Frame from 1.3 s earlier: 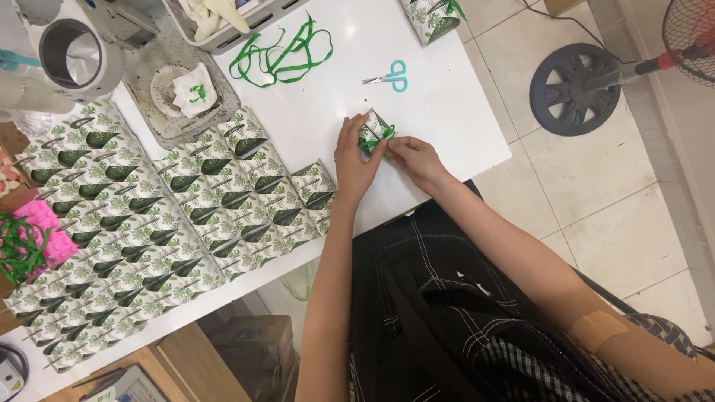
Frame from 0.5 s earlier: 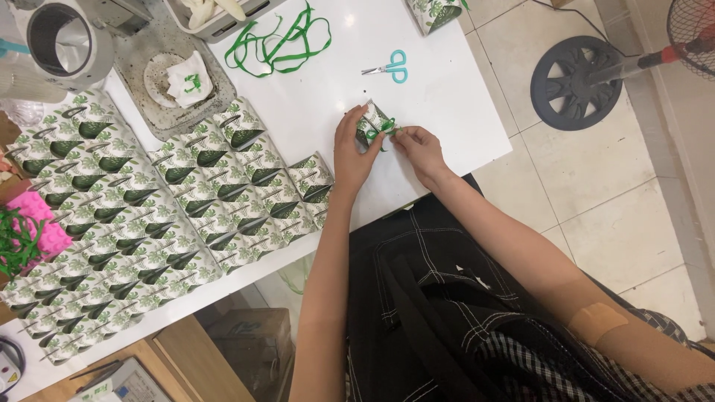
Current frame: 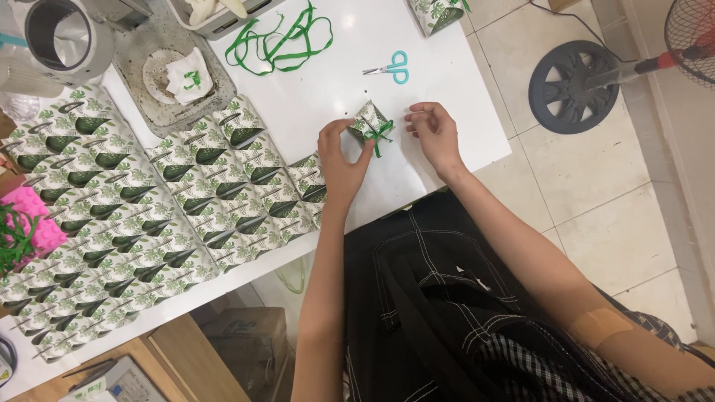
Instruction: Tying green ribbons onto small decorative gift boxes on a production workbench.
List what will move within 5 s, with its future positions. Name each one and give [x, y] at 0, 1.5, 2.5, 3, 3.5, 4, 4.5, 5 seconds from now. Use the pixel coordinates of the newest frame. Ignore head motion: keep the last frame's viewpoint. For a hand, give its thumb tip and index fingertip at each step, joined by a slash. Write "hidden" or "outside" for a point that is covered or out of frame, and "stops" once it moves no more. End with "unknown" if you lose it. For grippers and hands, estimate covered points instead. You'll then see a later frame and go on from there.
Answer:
left hand: [376, 142]/[350, 118] [385, 146]/[355, 117] [382, 140]/[364, 113] [383, 141]/[364, 115] [384, 138]/[365, 115] [383, 142]/[366, 117] [379, 165]/[353, 148] [372, 152]/[367, 156]
right hand: [416, 118]/[413, 110] [408, 134]/[398, 118] [393, 129]/[394, 133] [400, 107]/[408, 109] [392, 127]/[394, 131] [408, 122]/[395, 105] [397, 134]/[391, 127] [387, 152]/[384, 131]

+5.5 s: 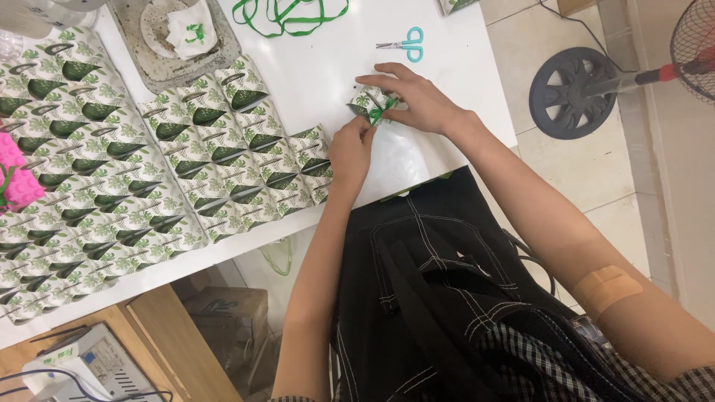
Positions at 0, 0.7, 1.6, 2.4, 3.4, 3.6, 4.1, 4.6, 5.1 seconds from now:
left hand: [373, 127]/[367, 134] [370, 131]/[363, 135] [373, 134]/[347, 113] [378, 114]/[368, 81] [372, 96]/[359, 118] [369, 102]/[361, 114] [366, 103]/[359, 112] [363, 100]/[358, 113] [371, 123]/[360, 93]
right hand: [384, 119]/[361, 83] [382, 116]/[368, 94] [405, 97]/[398, 81] [388, 113]/[384, 107] [382, 109]/[392, 107] [387, 108]/[397, 109] [392, 104]/[398, 104] [395, 102]/[399, 102] [398, 126]/[401, 102]

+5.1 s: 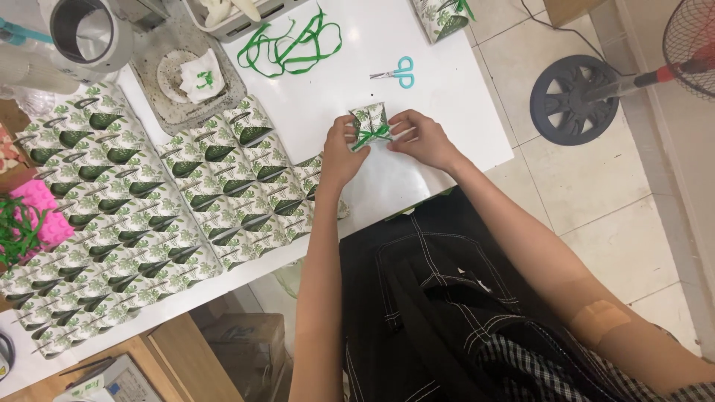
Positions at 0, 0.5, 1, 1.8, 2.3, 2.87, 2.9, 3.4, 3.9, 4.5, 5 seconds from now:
leaf-patterned gift box with green bow: [370, 124] [363, 130] [358, 139] [352, 141] stops
small turquoise-handled scissors: [395, 74] [393, 76] [388, 87] [385, 98] [396, 101] [413, 144] [412, 148] [385, 179] [381, 182] [382, 179] [377, 176]
left hand: [365, 146]/[353, 119] [382, 163]/[356, 150] [364, 160]/[357, 160] [364, 175]/[365, 173] [349, 179]/[366, 169] [345, 170]/[349, 163] [346, 170]/[347, 163] [358, 169]/[363, 167] stops
right hand: [391, 147]/[392, 125] [414, 99]/[406, 82] [405, 90]/[405, 82] [394, 109]/[391, 100] [411, 101]/[412, 92] [424, 149]/[422, 151] [423, 155]/[421, 159] [385, 184]/[406, 191] [379, 184]/[402, 192] [383, 182]/[398, 190] [376, 177]/[397, 187]

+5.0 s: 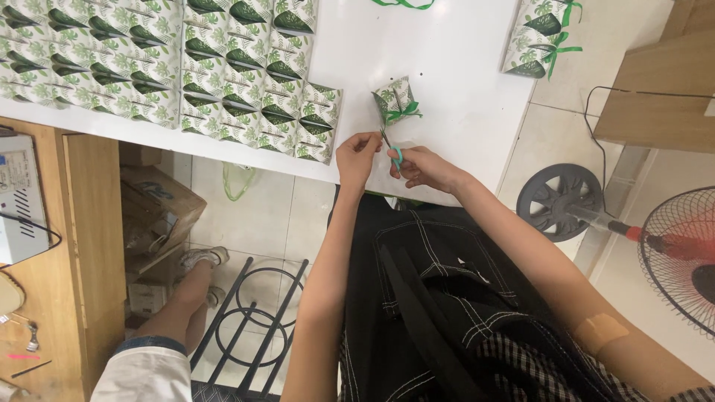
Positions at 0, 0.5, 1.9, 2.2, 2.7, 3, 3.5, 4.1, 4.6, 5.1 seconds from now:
leaf-patterned gift box with green bow: [394, 99] [394, 99] [394, 99] [394, 99] [394, 99] [394, 99] [390, 109] [398, 106] [407, 104] [416, 97]
small turquoise-handled scissors: [392, 150] [392, 149] [402, 156] [413, 161] [431, 168] [449, 166] [473, 147] [454, 153] [449, 161] [444, 140]
small green ribbon offcut: hidden hidden [365, 134] [298, 43] outside outside hidden hidden hidden hidden
left hand: [378, 135]/[380, 135] [378, 137]/[380, 135] [362, 139]/[364, 136] [297, 40]/[299, 40] outside outside [385, 134]/[398, 90] [394, 132]/[413, 134] [409, 136]/[413, 134] [409, 139]/[414, 137]
right hand: [389, 150]/[397, 172] [388, 150]/[397, 171] [402, 158]/[411, 179] [413, 165]/[419, 184] [427, 172]/[429, 192] [442, 173]/[435, 188] [465, 153]/[460, 162] [449, 163]/[448, 173] [448, 165]/[456, 183] [445, 143]/[464, 149]

